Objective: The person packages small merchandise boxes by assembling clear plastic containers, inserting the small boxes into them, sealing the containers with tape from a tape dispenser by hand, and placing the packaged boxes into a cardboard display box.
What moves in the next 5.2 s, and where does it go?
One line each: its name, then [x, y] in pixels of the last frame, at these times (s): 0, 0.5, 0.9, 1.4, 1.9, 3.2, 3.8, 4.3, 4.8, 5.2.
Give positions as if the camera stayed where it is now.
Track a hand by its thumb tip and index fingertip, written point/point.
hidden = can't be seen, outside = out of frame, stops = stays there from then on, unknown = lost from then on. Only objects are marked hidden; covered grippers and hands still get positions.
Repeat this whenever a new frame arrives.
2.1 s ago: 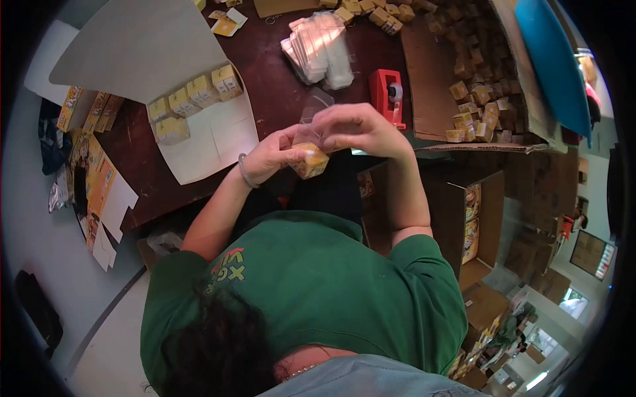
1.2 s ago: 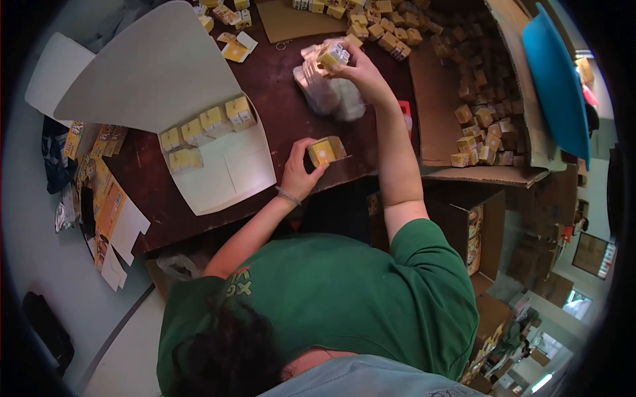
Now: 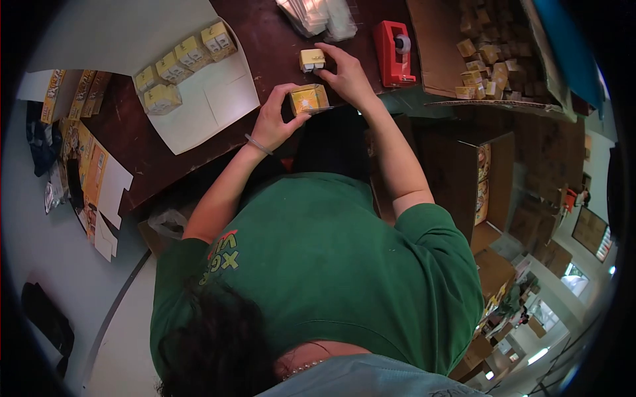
clear plastic container: [309, 99] [309, 99] [310, 99] [312, 100] [307, 95] [313, 92] [364, 75] [383, 74] [356, 72] [365, 80]
small yellow merchandise box: [305, 100] [305, 100] [306, 101] hidden hidden hidden hidden hidden hidden [366, 82]
small yellow merchandise box: [312, 60] [318, 63] [317, 62] [310, 98] [304, 93] [314, 87] [365, 74] [384, 73] [358, 70] hidden
strip of clear tape: hidden hidden hidden hidden hidden hidden [404, 68] [398, 90] [364, 81] hidden
left hand: [306, 117]/[296, 89] [307, 117]/[296, 89] [307, 116]/[297, 88] [307, 116]/[298, 88] [312, 92]/[314, 76] [318, 114]/[302, 80] [370, 87]/[375, 66] [390, 82]/[396, 67] [366, 70]/[370, 62] [363, 67]/[366, 55]
right hand: [318, 74]/[318, 46] [335, 64]/[321, 38] [315, 73]/[309, 47] [323, 82]/[317, 61] [316, 82]/[313, 79] [301, 101]/[317, 72] [409, 73]/[406, 72] [398, 91]/[393, 90] [363, 87]/[378, 71] [360, 92]/[377, 65]

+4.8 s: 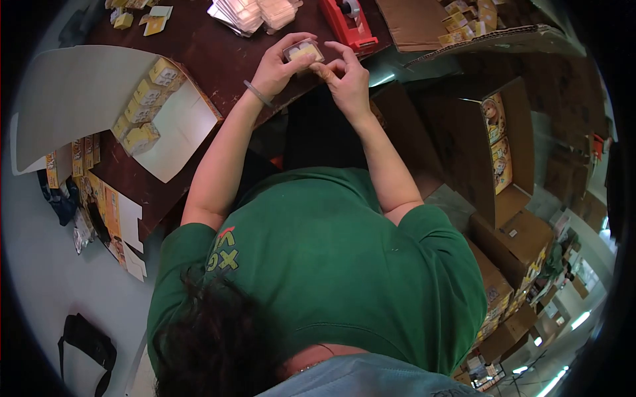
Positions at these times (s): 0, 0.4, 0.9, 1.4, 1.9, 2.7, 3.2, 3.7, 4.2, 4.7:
clear plastic container: [304, 55] [312, 61] [337, 48] [324, 48] [318, 55] [292, 72] [153, 124] stops
small yellow merchandise box: hidden [311, 63] [337, 47] [324, 47] [315, 56] [293, 83] hidden hidden hidden hidden
small yellow merchandise box: [304, 53] hidden hidden hidden hidden [283, 63] [147, 124] stops
clear plastic container: hidden hidden hidden hidden hidden hidden hidden outside [205, 133] [211, 138]
strip of clear tape: hidden hidden [368, 34] [330, 57] hidden hidden hidden hidden hidden hidden
left hand: [307, 50]/[314, 40] [301, 49]/[305, 34] [348, 49]/[354, 34] [317, 33]/[331, 31] [308, 42]/[323, 39] [260, 54]/[282, 50] [201, 157]/[194, 149] [182, 130]/[175, 123] [215, 165]/[228, 118] [217, 142]/[227, 115]
right hand: [314, 68]/[328, 46] [308, 76]/[314, 41] [373, 45]/[374, 46] [330, 61]/[332, 60] [322, 64]/[323, 52] [295, 98]/[287, 70] [155, 134]/[137, 123] outside [209, 125]/[196, 111] [223, 145]/[215, 141]

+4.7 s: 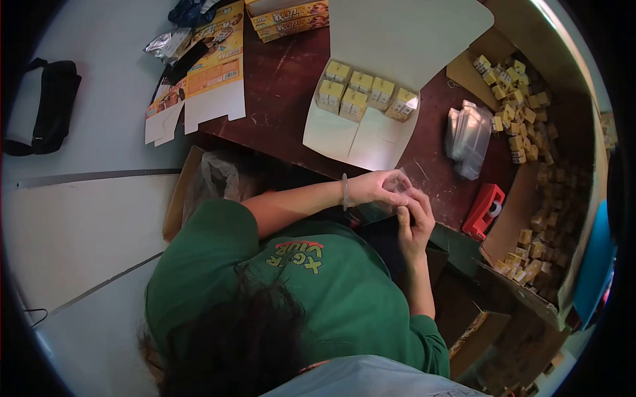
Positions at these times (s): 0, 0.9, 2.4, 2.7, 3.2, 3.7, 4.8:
clear plastic container: [396, 190] [379, 218] [422, 207] [419, 205] [428, 204] [437, 202] [430, 214]
left hand: [405, 202]/[410, 188] [382, 209]/[393, 221] [418, 224]/[430, 187] [410, 223]/[429, 177] [427, 223]/[435, 186] [430, 177]/[435, 182] [428, 185]/[428, 189]
right hand: [401, 205]/[401, 197] [387, 217]/[389, 202] [427, 214]/[441, 206] [427, 221]/[437, 211] [424, 221]/[442, 198] [476, 199]/[489, 189] [541, 164]/[552, 169]

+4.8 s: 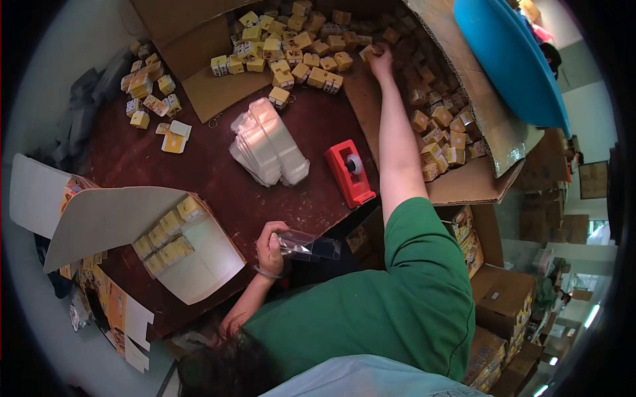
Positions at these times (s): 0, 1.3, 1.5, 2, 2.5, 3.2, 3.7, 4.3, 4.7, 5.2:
clear plastic container: [304, 245] [251, 251] [262, 257] [264, 270] [293, 271] [284, 226] [285, 225] [280, 244] [283, 258] [279, 251]
small yellow merchandise box: [371, 54] [312, 258] [295, 271] [264, 270] [294, 279] [281, 228] [281, 228] [277, 246] hidden hidden
small yellow merchandise box: hidden hidden hidden hidden hidden [254, 62] [235, 87] [285, 219] [276, 260] [277, 249]
left hand: [274, 235]/[283, 229] [211, 251]/[231, 233] [219, 253]/[237, 236] [219, 263]/[236, 244] [298, 280]/[297, 249] [288, 239]/[270, 219] [288, 239]/[270, 219] [285, 256]/[268, 238] [284, 258]/[269, 239] [273, 255]/[272, 232]
right hand: [362, 54]/[377, 43] [327, 270]/[315, 231] [304, 283]/[297, 250] [280, 289]/[279, 273] [309, 277]/[297, 270] [243, 50]/[248, 36] [226, 98]/[232, 74] [284, 229]/[278, 203] [279, 267]/[265, 250] [279, 242]/[274, 236]

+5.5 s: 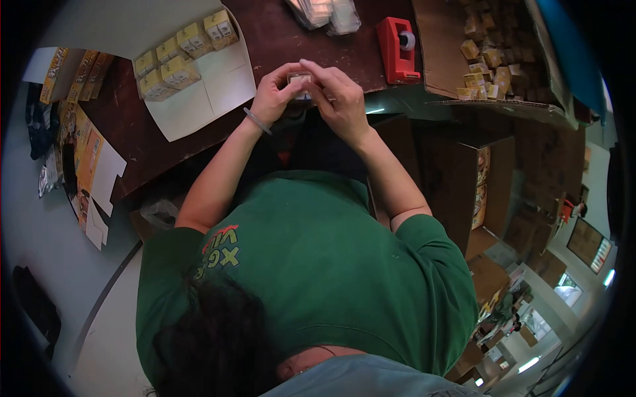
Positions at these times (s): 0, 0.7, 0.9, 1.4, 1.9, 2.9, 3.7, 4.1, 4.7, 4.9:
clear plastic container: [301, 86] [309, 91] [310, 94] [344, 53] [375, 66] [346, 85] [381, 71] [369, 68] [316, 75] [218, 52]
small yellow merchandise box: hidden hidden hidden hidden hidden [348, 80] [390, 71] [380, 68] [300, 73] hidden
small yellow merchandise box: [300, 82] [308, 90] [310, 91] [346, 51] [378, 64] [359, 90] hidden hidden [330, 75] [218, 49]
strip of clear tape: hidden hidden hidden hidden hidden hidden [415, 66] [385, 78] hidden hidden
left hand: [304, 81]/[310, 69] [308, 107]/[303, 76] [322, 108]/[303, 74] [353, 62]/[355, 36] [392, 72]/[395, 59] [343, 58]/[354, 53] [394, 76]/[406, 64] [384, 70]/[394, 60] [270, 66]/[287, 66] [226, 108]/[222, 99]
right hand: [309, 89]/[303, 73] [304, 76]/[312, 64] [296, 96]/[316, 71] [365, 69]/[379, 41] [416, 70]/[413, 70] [349, 92]/[375, 73] [414, 78]/[413, 78] [385, 82]/[388, 76] [322, 86]/[343, 52] [219, 68]/[215, 34]

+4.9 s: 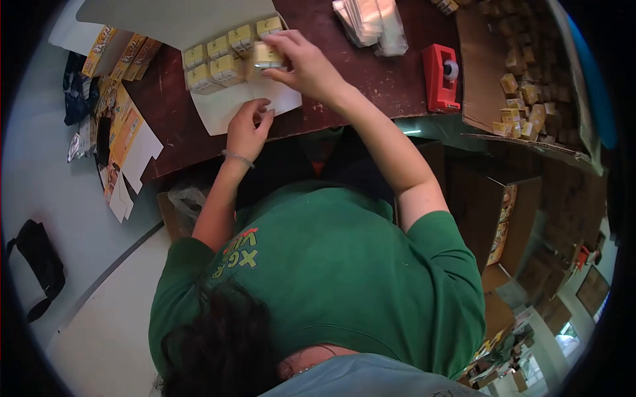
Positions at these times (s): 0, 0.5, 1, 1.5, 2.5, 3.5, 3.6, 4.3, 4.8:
clear plastic container: [268, 58] [255, 61] stops
small yellow merchandise box: [268, 55] [252, 58] stops
clear plastic container: hidden [390, 31] [342, 60] [341, 113] [333, 162] [328, 159] [325, 159] [360, 114] [359, 84]
left hand: [271, 113]/[267, 104] [316, 88]/[313, 76] [336, 54]/[340, 38] [342, 107]/[360, 90] [343, 145]/[354, 140] [336, 171]/[335, 132] [341, 163]/[339, 124] [361, 110]/[361, 78] [349, 62]/[361, 62]
right hand: [269, 74]/[268, 41] [387, 8]/[412, 7] [361, 52]/[362, 52] [359, 92]/[356, 83] [354, 125]/[341, 125] [330, 149]/[327, 142] [337, 148]/[331, 141] [371, 118]/[373, 96] [364, 74]/[366, 41]

